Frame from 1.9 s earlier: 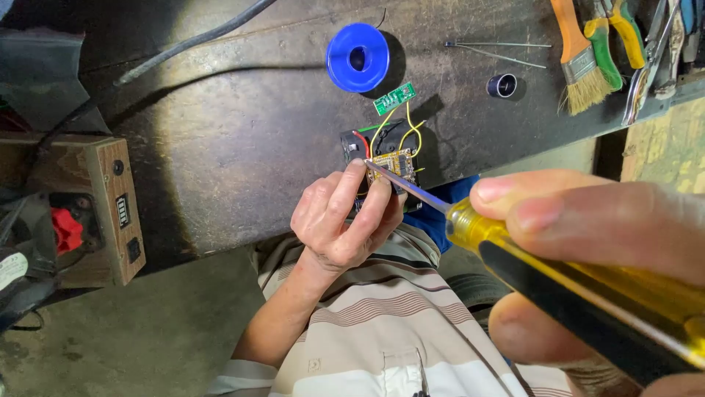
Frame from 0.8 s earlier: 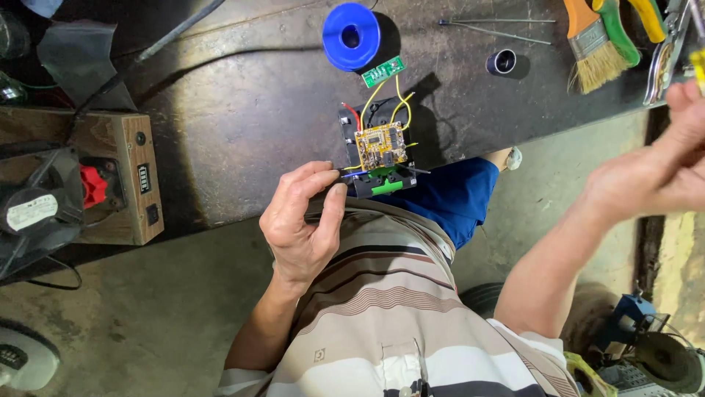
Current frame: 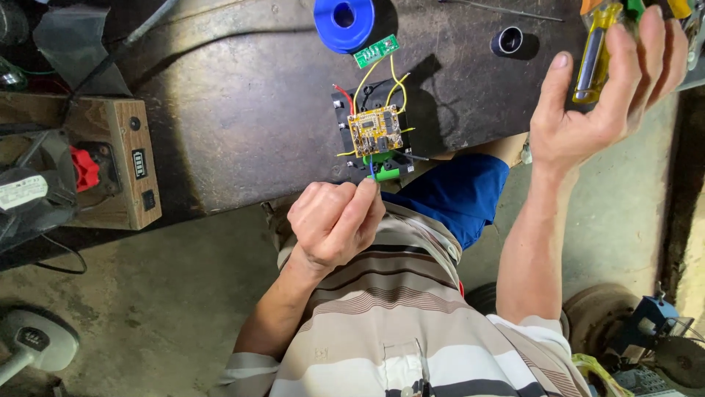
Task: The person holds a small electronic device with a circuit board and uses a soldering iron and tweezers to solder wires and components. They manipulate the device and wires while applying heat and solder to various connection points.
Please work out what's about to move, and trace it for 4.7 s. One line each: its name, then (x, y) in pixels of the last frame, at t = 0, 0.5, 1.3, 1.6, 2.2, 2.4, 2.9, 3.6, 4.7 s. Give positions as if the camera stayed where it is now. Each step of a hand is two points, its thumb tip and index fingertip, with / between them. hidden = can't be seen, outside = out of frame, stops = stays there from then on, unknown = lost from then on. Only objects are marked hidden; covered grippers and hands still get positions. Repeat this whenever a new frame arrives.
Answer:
yellow-handled screwdriver: (598, 42) (609, 21) stops
battery pack with circuit board and wires: (374, 135) (358, 138) (370, 142) (389, 131) (382, 151) (386, 143) (395, 125) stops
left hand: (360, 186)/(373, 185) (326, 156)/(324, 158) (307, 140)/(300, 144) (294, 151)/(280, 133) (372, 203)/(345, 176) (379, 191)/(339, 138) (378, 173)/(343, 124) (387, 175)/(353, 132) (401, 167)/(404, 158)
right hand: (562, 57)/(610, 29) (472, 163)/(487, 145) (419, 170)/(441, 122) (396, 195)/(426, 129) (423, 177)/(427, 158) (426, 168)/(429, 158) (429, 155)/(430, 155) (431, 152)/(431, 149) (425, 167)/(429, 158)

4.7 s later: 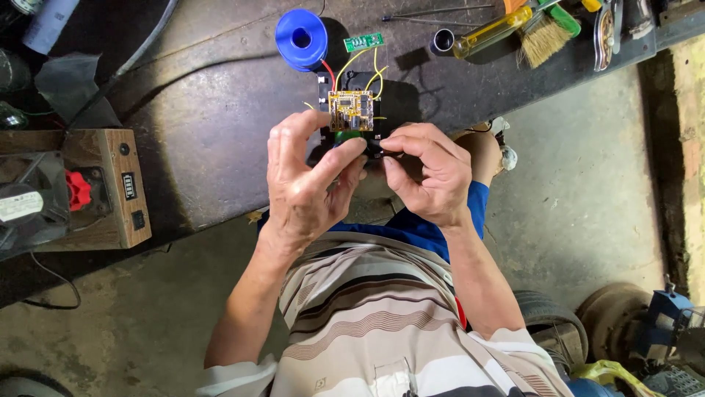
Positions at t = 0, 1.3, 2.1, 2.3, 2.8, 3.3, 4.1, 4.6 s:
yellow-handled screwdriver: (525, 14) outside outside stops
battery pack with circuit board and wires: (351, 116) (339, 140) (330, 139) (327, 137) (328, 136) (325, 137) (324, 138) (325, 132)
metal tweezers with blue end: (436, 17) (436, 17) (443, 5) outside (548, 107) (469, 99) (475, 99) (462, 82)
left hand: (361, 155)/(361, 145) (374, 171)/(306, 119) (361, 180)/(310, 129) (366, 182)/(356, 154) (365, 168)/(354, 145) (355, 171)/(352, 151) (356, 169)/(350, 151) (350, 162)/(349, 148)
right hand: (382, 153)/(385, 144) outside (465, 10)/(472, 9) (506, 11)/outside (508, 115)/(476, 129) (444, 92)/(422, 85) (421, 101)/(424, 79) (422, 92)/(423, 71)

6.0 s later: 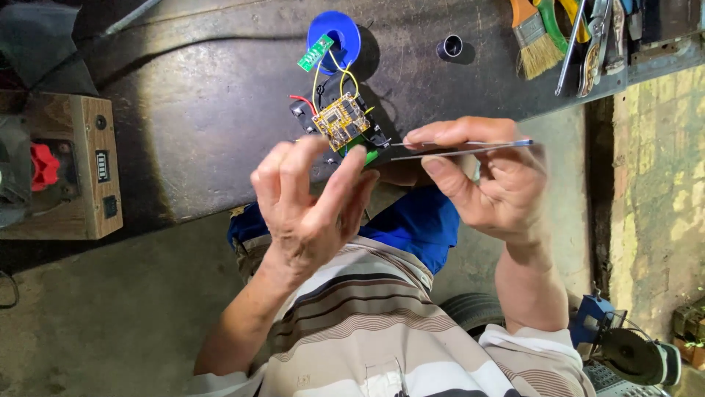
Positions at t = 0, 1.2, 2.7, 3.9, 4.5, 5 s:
battery pack with circuit board and wires: (342, 126) (342, 126) (345, 138) (341, 139) stops
metal tweezers with blue end: (460, 149) (425, 155) (410, 150) (430, 159) (421, 169) (415, 174)
left hand: (369, 173)/(361, 152) (371, 152)/(364, 143) (376, 155)/(367, 141) (380, 156)/(369, 143) stops
right hand: (427, 158)/(444, 137) (398, 142)/(404, 138) (383, 138)/(387, 153) (387, 152)/(392, 134) (386, 147)/(393, 137) (384, 149)/(389, 140)

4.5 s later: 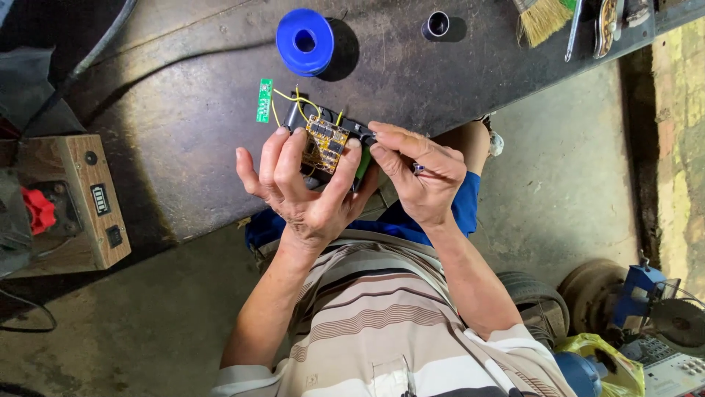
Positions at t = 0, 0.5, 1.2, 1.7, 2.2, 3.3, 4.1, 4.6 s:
metal tweezers with blue end: (414, 168) (408, 173) (405, 167) (516, 118) (221, 326) outside outside (53, 284)
left hand: (373, 161)/(356, 148) (370, 158)/(355, 145) (383, 168)/(360, 145) (376, 252)/(332, 225) (194, 329)/(248, 279) outside (151, 374)/(156, 361) (105, 246)/outside
right hand: (374, 148)/(380, 136) (373, 150)/(376, 141) (377, 139)/(373, 134) (487, 135)/(485, 107) (301, 322)/(260, 280) outside (543, 197)/(509, 187) (622, 231)/(592, 228)

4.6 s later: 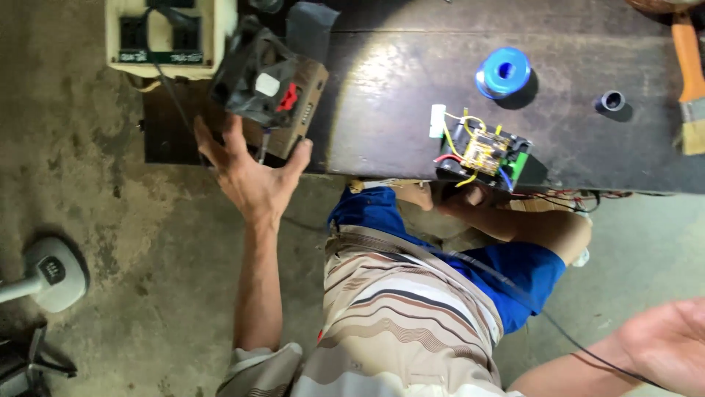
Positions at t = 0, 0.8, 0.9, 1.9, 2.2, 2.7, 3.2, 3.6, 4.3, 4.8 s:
metal tweezers with blue end: (263, 147) (274, 154) (278, 153) (427, 208) (433, 203) (377, 86) (512, 74) (520, 118) (515, 103) (510, 99)
blue soldering iron with cord: hidden (666, 262) (663, 259) (603, 160) (591, 142) (687, 167) (660, 177) (655, 182) (621, 183) (617, 178)
left hand: (303, 141)/(234, 111) (298, 141)/(248, 107) (299, 142)/(254, 104) (447, 181)/(450, 157) (457, 175)/(459, 149) (402, 111)/(409, 73) (528, 94)/(550, 71) (546, 129)/(560, 119) (526, 113)/(540, 100) (527, 108)/(531, 108)
right hand: outside outside/(684, 296) (700, 327)/(681, 294) (504, 203)/(585, 204) (508, 188)/(577, 186) outside/(701, 197) outside/(671, 190) (660, 188)/(661, 180) (616, 178)/(616, 172) (602, 180)/(613, 173)

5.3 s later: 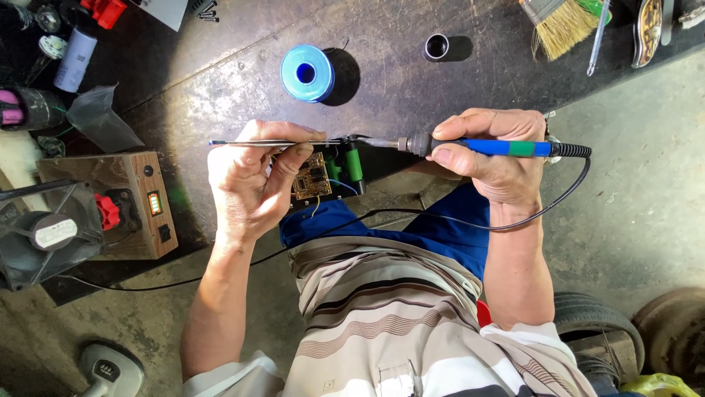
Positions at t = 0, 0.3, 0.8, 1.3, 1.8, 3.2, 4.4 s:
metal tweezers with blue end: (275, 142) (276, 146) (275, 148) (279, 149) (292, 168) (290, 161) (201, 54)
left hand: (312, 144)/(312, 139) (310, 145)/(313, 139) (298, 155)/(309, 138) (308, 144)/(314, 140) (314, 158)/(324, 153) (314, 158)/(311, 140) (229, 111)/(232, 109)
right hand: (433, 157)/(446, 138) (433, 155)/(444, 136) (433, 151)/(441, 134) (438, 139)/(435, 125) (436, 142)/(440, 126) stops

